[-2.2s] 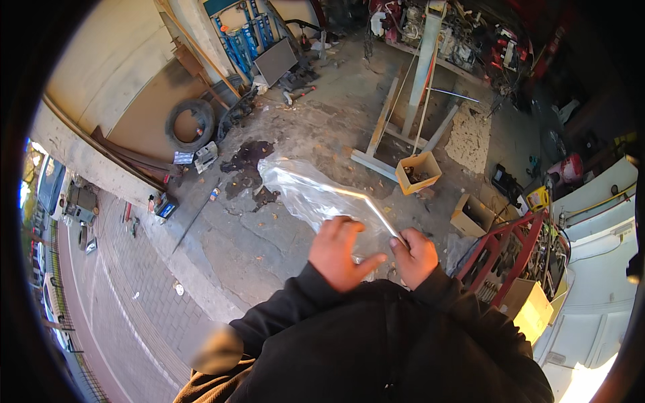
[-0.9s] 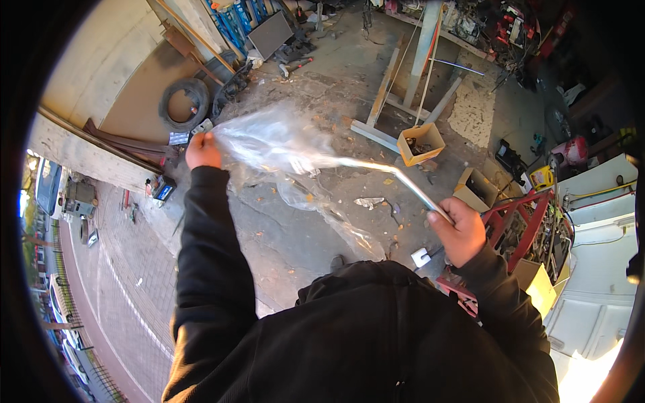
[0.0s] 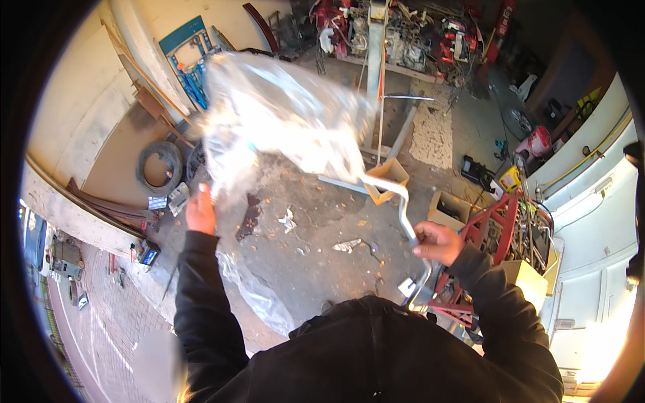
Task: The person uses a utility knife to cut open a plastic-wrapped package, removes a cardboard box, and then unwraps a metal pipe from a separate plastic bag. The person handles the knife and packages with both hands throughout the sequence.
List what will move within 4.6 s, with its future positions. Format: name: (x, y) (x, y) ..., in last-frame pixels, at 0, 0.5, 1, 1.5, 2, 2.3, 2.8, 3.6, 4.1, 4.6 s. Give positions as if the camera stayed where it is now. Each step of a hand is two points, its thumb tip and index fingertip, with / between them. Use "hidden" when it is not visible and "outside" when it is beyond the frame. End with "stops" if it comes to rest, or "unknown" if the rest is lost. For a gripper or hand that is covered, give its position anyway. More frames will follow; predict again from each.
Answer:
bent metal pipe with black rubber hose: (348, 166) (337, 184) (349, 195) (377, 207) (405, 179) (395, 198) (402, 173) (388, 175) (408, 168) (409, 172)
crumpled clear plastic bag: (282, 116) (304, 159) (322, 201) (347, 205) (358, 193) (366, 192) (358, 178) (340, 188) (357, 193) (391, 191)
left hand: (200, 186)/(210, 205) (216, 210)/(220, 233) (232, 236)/(235, 244) (277, 230)/(272, 238) (253, 221)/(247, 233) (330, 219)/(310, 223) (276, 213)/(263, 207) (317, 201)/(326, 204) (302, 236)/(306, 239) (300, 209)/(284, 193)
right hand: (411, 248)/(409, 236) (374, 211)/(368, 198) (381, 229)/(386, 225) (387, 241)/(380, 224) (417, 204)/(415, 188) (408, 195)/(397, 183) (432, 172)/(415, 170) (417, 181)/(407, 173) (446, 174)/(426, 162) (434, 208)/(432, 188)

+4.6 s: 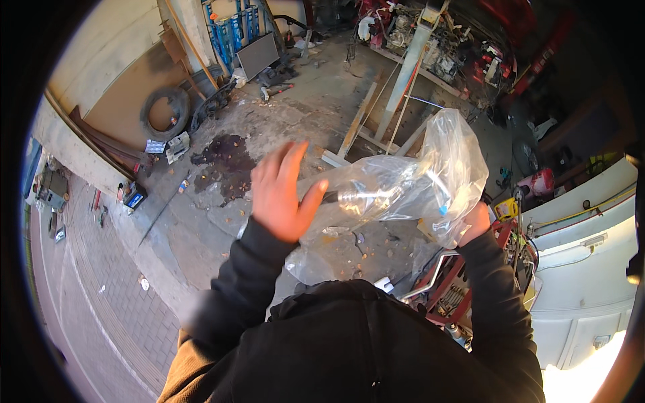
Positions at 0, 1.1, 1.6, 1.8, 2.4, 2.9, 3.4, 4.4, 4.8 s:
bent metal pipe with black rubber hose: (425, 173) (400, 193) (357, 216) (358, 221) (357, 203) (362, 224) (373, 209) (487, 92) (471, 140)
crumpled clear plastic bag: (403, 186) (341, 214) (350, 231) (347, 235) (316, 210) (328, 231) (328, 228) (277, 173) (259, 195)
left hand: (315, 180)/(303, 159) (222, 213)/(214, 214) (331, 201)/(324, 197) (320, 221)/(314, 215) (359, 250)/(361, 243) (301, 207)/(300, 184) (300, 227)/(299, 228) (290, 228)/(286, 219) (232, 225)/(224, 225)
right hand: (440, 214)/(443, 194) (424, 232)/(433, 229) (387, 244)/(407, 242) (387, 246)/(406, 244) (384, 235)/(398, 231) (394, 254)/(414, 248) (405, 242)/(426, 238) (524, 145)/(517, 159) (513, 161)/(515, 170)

